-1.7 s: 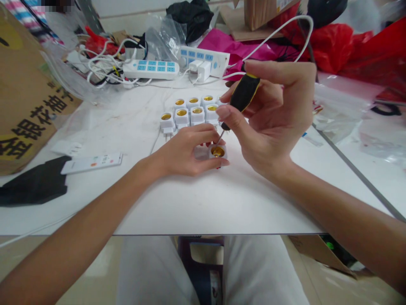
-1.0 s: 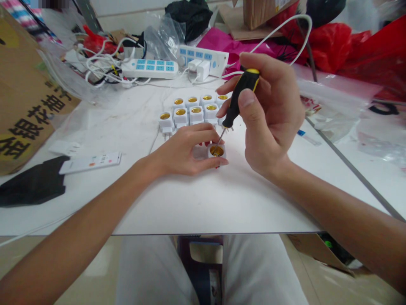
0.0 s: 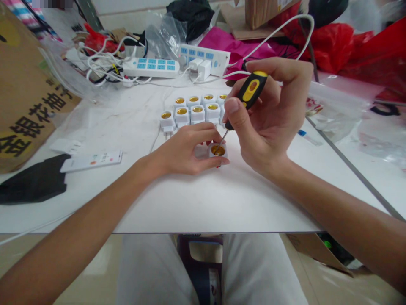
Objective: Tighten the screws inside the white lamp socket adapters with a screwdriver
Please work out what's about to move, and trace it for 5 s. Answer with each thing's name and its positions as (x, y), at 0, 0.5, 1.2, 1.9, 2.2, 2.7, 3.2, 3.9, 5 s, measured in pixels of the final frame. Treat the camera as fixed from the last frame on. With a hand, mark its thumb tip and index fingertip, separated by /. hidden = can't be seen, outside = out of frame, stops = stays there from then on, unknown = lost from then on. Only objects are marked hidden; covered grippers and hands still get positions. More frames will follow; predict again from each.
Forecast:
black and yellow screwdriver: (242, 101) (238, 104) (250, 93) (241, 98) (239, 99) (235, 102) (229, 92) (230, 101) (227, 95)
white lamp socket adapter: (218, 153) (217, 153) (216, 148) (219, 149) (218, 149) (216, 143) (211, 144) (215, 145) (215, 144)
brass threaded socket insert: (218, 150) (217, 150) (218, 143) (220, 144) (220, 145) (217, 140) (212, 142) (215, 143) (216, 140)
left hand: (229, 163)/(223, 151) (229, 163)/(223, 152) (228, 156)/(225, 149) (228, 157)/(222, 152) (228, 157)/(222, 153) (225, 149)/(220, 147) (220, 151)/(215, 145) (223, 151)/(223, 141) (227, 149)/(225, 136)
right hand: (229, 113)/(248, 75) (229, 111)/(234, 74) (239, 104)/(256, 55) (227, 108)/(237, 67) (228, 106)/(236, 67) (222, 112)/(237, 64) (222, 96)/(228, 56) (220, 114)/(230, 65) (212, 112)/(218, 65)

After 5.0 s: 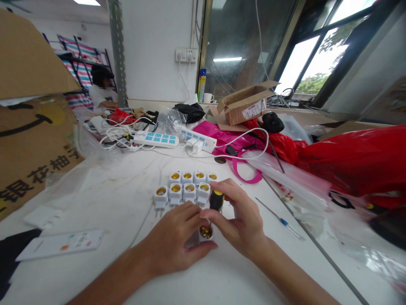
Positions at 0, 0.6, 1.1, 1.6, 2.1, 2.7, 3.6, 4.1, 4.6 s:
black and yellow screwdriver: (214, 206) (215, 203) (218, 207) (223, 211) (223, 214) (219, 214) (222, 214) stops
left hand: (216, 244)/(214, 227) (214, 246)/(209, 233) (214, 247)/(210, 235) (213, 248)/(209, 238) stops
right hand: (202, 212)/(208, 187) (212, 202)/(210, 181) (205, 203)/(213, 187) (214, 207)/(221, 192) (216, 208)/(224, 197) (208, 211)/(213, 192) (217, 210)/(217, 197) (209, 210)/(211, 201) (208, 217)/(211, 202)

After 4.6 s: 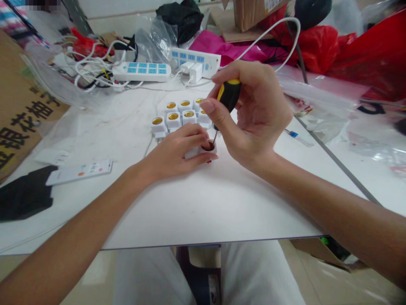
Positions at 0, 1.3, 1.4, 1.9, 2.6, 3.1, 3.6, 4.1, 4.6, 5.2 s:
black and yellow screwdriver: (224, 104) (218, 103) (218, 104) (214, 102) (224, 102) (224, 102) (226, 100) (225, 103) (227, 102) (215, 109)
right hand: (204, 107)/(208, 88) (205, 110)/(201, 80) (208, 110)/(201, 77) (216, 104)/(208, 71) (208, 101)/(216, 76) (211, 104)/(207, 79) (218, 100)/(207, 76) (205, 104)/(209, 85) (206, 95)/(209, 73) (196, 121)/(202, 93)

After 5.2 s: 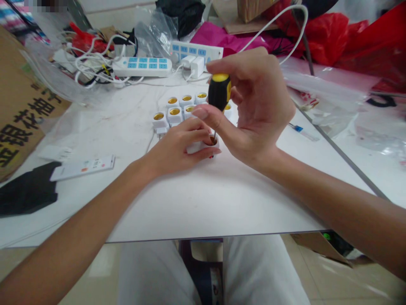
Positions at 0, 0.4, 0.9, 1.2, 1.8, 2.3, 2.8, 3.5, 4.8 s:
black and yellow screwdriver: (218, 99) (216, 96) (224, 98) (228, 90) (227, 84) (247, 74) (249, 95) (232, 107) (213, 138)
white lamp socket adapter: (211, 145) (211, 145) (210, 146) (211, 145) (208, 143) (206, 141) (208, 141) (193, 107) (183, 124)
brass threaded socket insert: (211, 141) (211, 140) (210, 140) (211, 141) (208, 139) (207, 138) (208, 141) (194, 113) hidden
left hand: (216, 151)/(214, 149) (217, 152)/(215, 150) (217, 152)/(214, 150) (218, 153)/(212, 150) (217, 151)/(212, 146) (217, 149)/(212, 145) (220, 150)/(212, 142) (202, 121)/(202, 98) (185, 110)/(196, 110)
right hand: (199, 113)/(205, 81) (213, 99)/(203, 61) (201, 104)/(211, 74) (220, 90)/(226, 53) (223, 87)/(230, 44) (265, 31)/(270, 30) (245, 46)/(238, 69) (201, 82)/(202, 107) (191, 139)/(188, 139)

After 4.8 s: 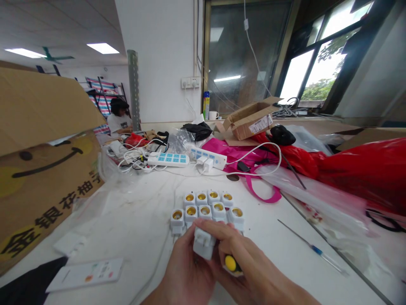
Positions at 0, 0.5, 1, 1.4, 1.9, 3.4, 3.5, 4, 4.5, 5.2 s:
black and yellow screwdriver: (233, 267) (245, 231) (242, 229) (242, 229) (245, 229) (245, 225) (243, 233) (235, 243) (259, 223) (252, 232)
white lamp socket adapter: (204, 242) (220, 217) (215, 221) (218, 225) (232, 239) (217, 286) stops
brass threaded socket insert: hidden (219, 217) (213, 224) (213, 226) (215, 231) (204, 212) (207, 215) (218, 229) (241, 206) (238, 211)
left hand: (204, 220)/(214, 221) (208, 213)/(206, 236) (216, 239)/(219, 234) (216, 239)/(216, 242) (227, 241)/(211, 242) (202, 221)/(203, 219) (205, 229)/(211, 225) (213, 245)/(221, 236) (224, 261)/(218, 242) outside/(228, 275)
right hand: (210, 260)/(209, 263) (223, 209)/(235, 217) (217, 217)/(227, 216) (216, 216)/(219, 214) (218, 220)/(226, 216) (222, 216)/(235, 225) (222, 222)/(232, 229) (221, 234)/(213, 222) (235, 210)/(235, 197) (230, 219)/(230, 196)

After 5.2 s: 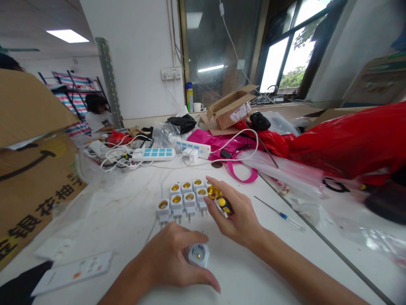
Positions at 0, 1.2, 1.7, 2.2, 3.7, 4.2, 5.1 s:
black and yellow screwdriver: (225, 208) (239, 197) (232, 201) (228, 207) (233, 202) (249, 190) (243, 191)
brass threaded socket insert: (214, 192) (227, 178) (219, 180) (213, 188) (219, 189) (243, 167) (235, 174)
left hand: (219, 293)/(210, 248) (144, 191)/(146, 191) (182, 201)/(165, 222) (190, 254)/(173, 261) (160, 196)/(164, 177) (147, 186)/(147, 174) (141, 184)/(139, 174)
right hand: (208, 200)/(206, 180) (221, 184)/(222, 187) (215, 190)/(213, 190) (209, 196)/(210, 199) (214, 188)/(221, 193) (243, 154)/(243, 170) (234, 170)/(240, 176)

